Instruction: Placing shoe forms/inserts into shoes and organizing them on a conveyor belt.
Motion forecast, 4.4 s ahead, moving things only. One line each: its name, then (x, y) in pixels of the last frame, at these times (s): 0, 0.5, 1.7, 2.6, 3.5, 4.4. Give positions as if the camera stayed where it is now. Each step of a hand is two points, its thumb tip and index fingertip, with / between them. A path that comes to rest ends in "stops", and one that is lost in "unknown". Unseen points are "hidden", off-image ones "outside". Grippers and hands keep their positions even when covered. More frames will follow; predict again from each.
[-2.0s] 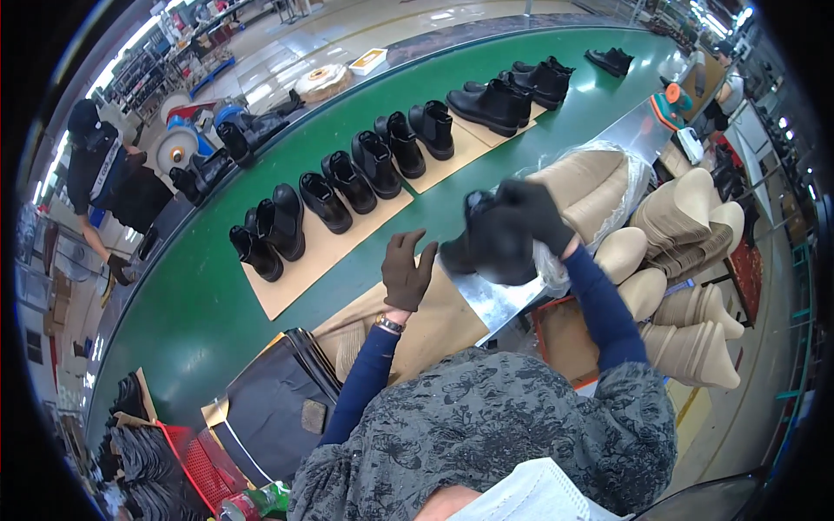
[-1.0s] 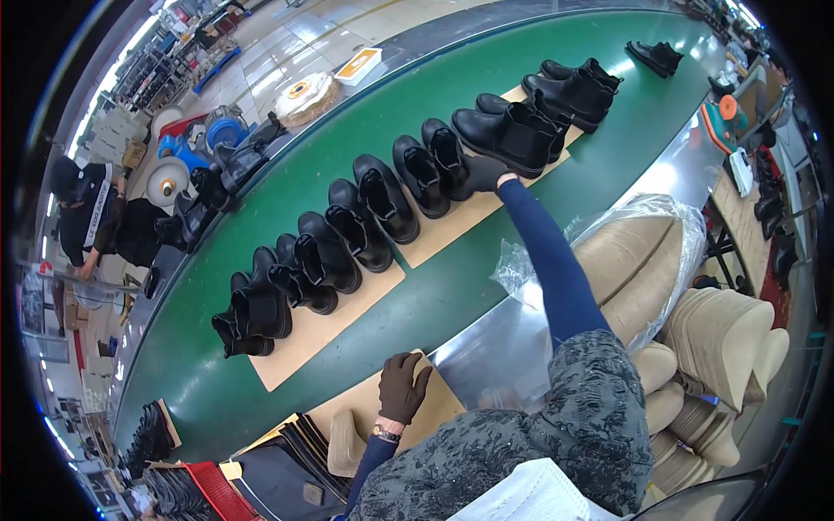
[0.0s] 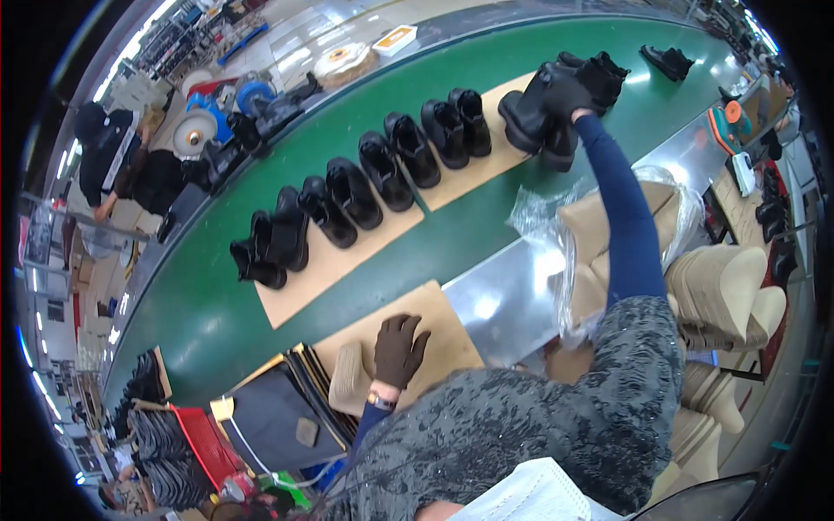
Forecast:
black ankle boot: (528, 115) (414, 318) (416, 333) stops
black ankle boot: (560, 130) (457, 295) (485, 322) (488, 334) stops
beige cardboard shoe form: hidden hidden hidden hidden (746, 268) (518, 151)
beige cardboard shoe form: hidden hidden hidden hidden (770, 290) (629, 215)
left hand: (426, 334)/(419, 318) (397, 324)/(394, 303) (419, 314)/(418, 317) (452, 306)/(453, 295) (727, 312)/(725, 304) (495, 164)/(497, 143)
right hand: (541, 94)/(544, 86) (451, 346)/(455, 333) (492, 298)/(489, 298) (511, 308)/(513, 301) (763, 315)/(763, 305) (702, 255)/(701, 233)

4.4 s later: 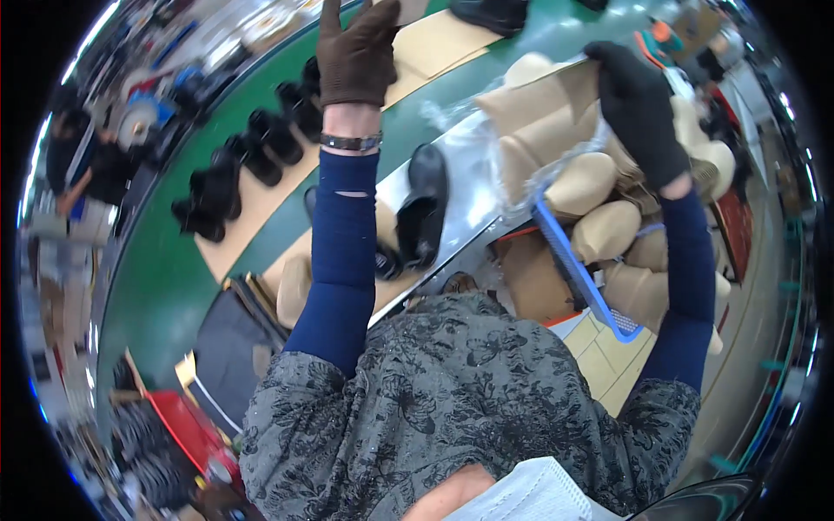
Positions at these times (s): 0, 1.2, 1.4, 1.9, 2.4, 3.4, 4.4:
beige cardboard shoe form: (408, 9) (230, 363) (233, 364) (207, 360) (193, 376) hidden hidden
beige cardboard shoe form: (537, 72) (430, 127) stops
dark gray tissue paper sheet: (232, 352) (240, 355) (245, 355) (218, 369) (195, 359) (218, 251) (231, 239)
left hand: (391, 21)/(390, 7) (277, 367)/(243, 366) (279, 373)/(250, 366) (220, 380)/(227, 379) (214, 376)/(204, 367) (275, 250)/(186, 216) (227, 217)/(223, 195)
right hand: (607, 71)/(595, 47) (278, 337)/(266, 349) (267, 339)/(252, 352) (259, 370)/(237, 379) (233, 382)/(202, 367) (273, 280)/(234, 261) (280, 250)/(274, 218)

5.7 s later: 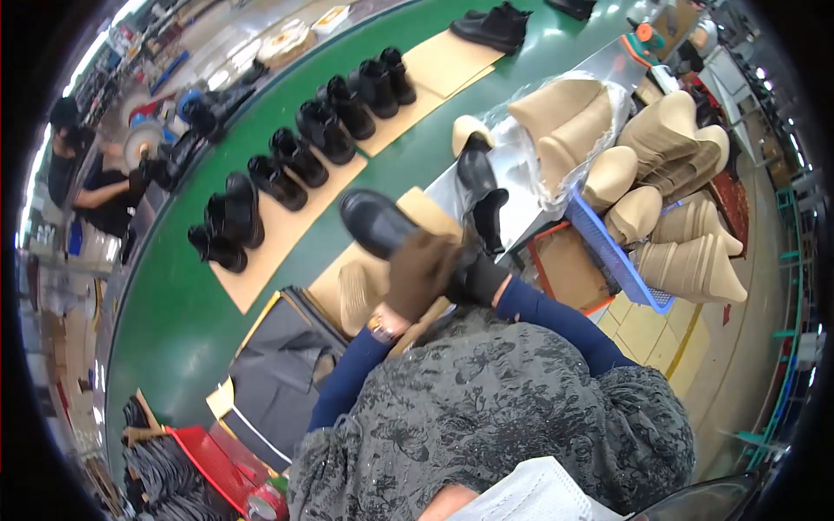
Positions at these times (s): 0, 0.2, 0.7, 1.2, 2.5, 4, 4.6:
black ankle boot: (397, 237) (375, 256) (345, 317) (350, 239) (404, 240) (406, 266) (406, 266)
beige cardboard shoe form: (469, 132) (469, 132) (469, 132) (469, 132) (469, 132) (259, 434) (286, 373)
dark gray tissue paper sheet: (280, 378) (280, 378) (280, 378) (280, 378) (280, 378) (280, 378) (287, 427)
small gray weight block: (326, 377) (326, 377) (326, 377) (326, 377) (326, 377) (326, 377) (342, 367)
left hand: (447, 251)/(442, 236) (333, 271)/(301, 180) (270, 391)/(189, 218) (330, 404)/(190, 153) (395, 239)/(390, 230) (288, 432)/(269, 429) (341, 380)/(302, 383)
right hand: (433, 273)/(422, 259) (413, 249)/(403, 233) (364, 242)/(352, 221) (452, 232)/(429, 207) (404, 234)/(391, 228) (334, 353)/(299, 331) (351, 355)/(338, 368)

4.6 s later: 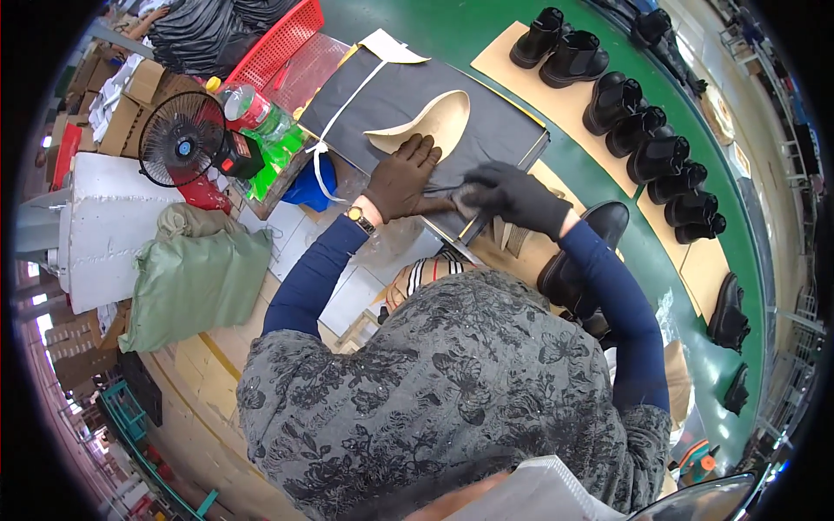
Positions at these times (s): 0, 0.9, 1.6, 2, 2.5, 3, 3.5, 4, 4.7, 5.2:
black ankle boot: (593, 326) (593, 326) (593, 326) (593, 326) (593, 326) (593, 326) (593, 326) (593, 326) (631, 335) (636, 336)
beige cardboard shoe form: (427, 124) (436, 84) hidden hidden hidden hidden hidden hidden hidden hidden
dark gray tissue paper sheet: (450, 156) (477, 94) (569, 121) (565, 216) (640, 159) (592, 143) (629, 232) (683, 328) (619, 404) (618, 394)
left hand: (447, 195)/(434, 148) (428, 94)/(426, 79) (541, 132)/(553, 100) (625, 184)/(632, 98) (672, 218)/(656, 103) (585, 103)/(610, 73) (633, 257)/(704, 163) (706, 315)/(705, 285) (605, 343)/(612, 343) (595, 350)/(600, 361)
right hand: (481, 207)/(466, 193) (442, 129)/(437, 116) (601, 125)/(589, 92) (580, 197)/(601, 137) (614, 206)/(641, 188) (606, 193)/(609, 167) (646, 253)/(617, 213) (658, 344)/(674, 340) (640, 427)/(640, 418) (644, 415)/(637, 405)

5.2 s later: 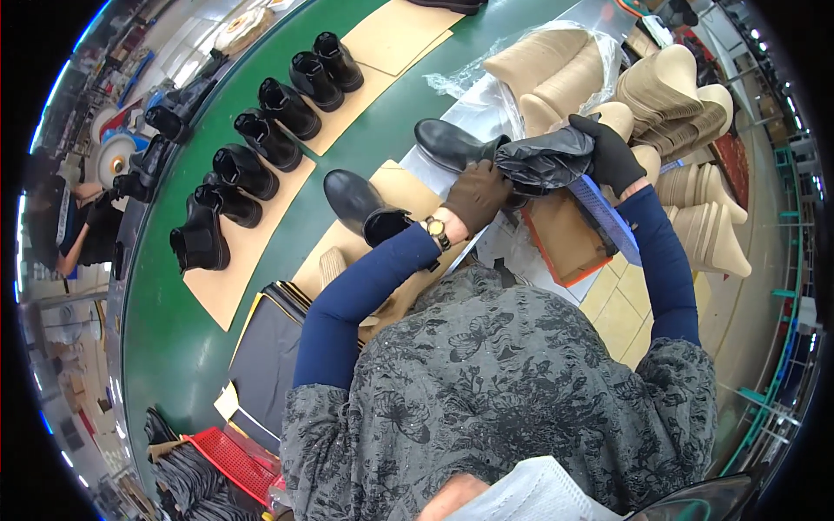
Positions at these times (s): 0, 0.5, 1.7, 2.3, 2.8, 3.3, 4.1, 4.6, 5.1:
black ankle boot: (465, 154) (464, 145) (478, 134) (343, 235) (263, 305) (318, 313) (308, 292) (407, 141) (451, 164)
dark gray tissue paper sheet: (545, 159) (499, 155) hidden hidden hidden hidden hidden hidden hidden
left hand: (490, 194)/(505, 184) (493, 212)/(502, 200) (438, 177)/(343, 85) (348, 393)/(180, 221) (339, 449)/(124, 409) (315, 407)/(164, 340) (351, 350)/(178, 190) (350, 134)/(348, 90) (468, 159)/(463, 141)
right hand: (574, 116)/(561, 127) (494, 163)/(503, 148) (492, 175)/(480, 154) (433, 189)/(416, 169) (358, 171)/(355, 143) (381, 187)/(377, 157) (397, 183)/(384, 156) (444, 181)/(432, 149) (489, 162)/(477, 155)

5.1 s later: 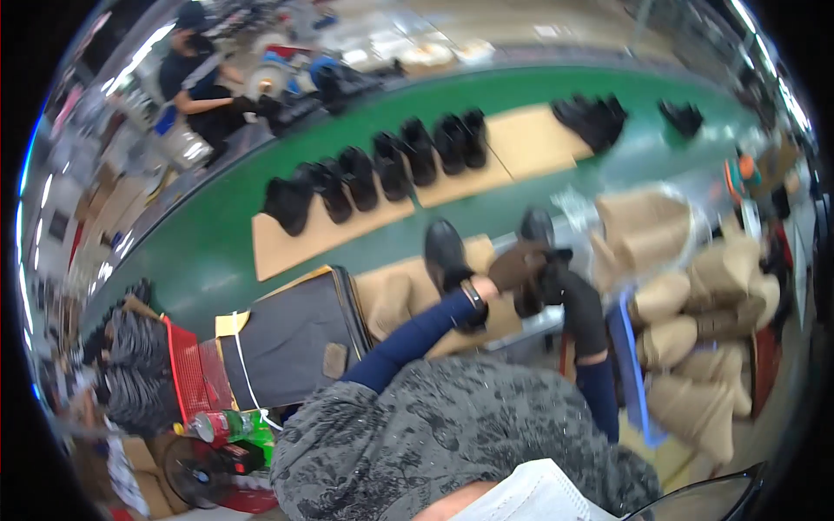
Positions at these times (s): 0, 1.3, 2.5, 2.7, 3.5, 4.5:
black ankle boot: (452, 270) (452, 270) (452, 270) (452, 271) (528, 232) (502, 133)
black ankle boot: (537, 260) (531, 260) (532, 260) (537, 258) (570, 236) (525, 118)
left hand: (548, 266)/(551, 251) (537, 257)/(536, 254) (523, 270)/(521, 241) (469, 273)/(463, 255) (484, 239)/(476, 221) (460, 252)/(448, 240)
right hand: (563, 276)/(556, 267) (543, 259)/(544, 253) (549, 276)/(558, 253) (531, 313)/(534, 286) (566, 191)/(568, 194) (611, 137)/(611, 119)

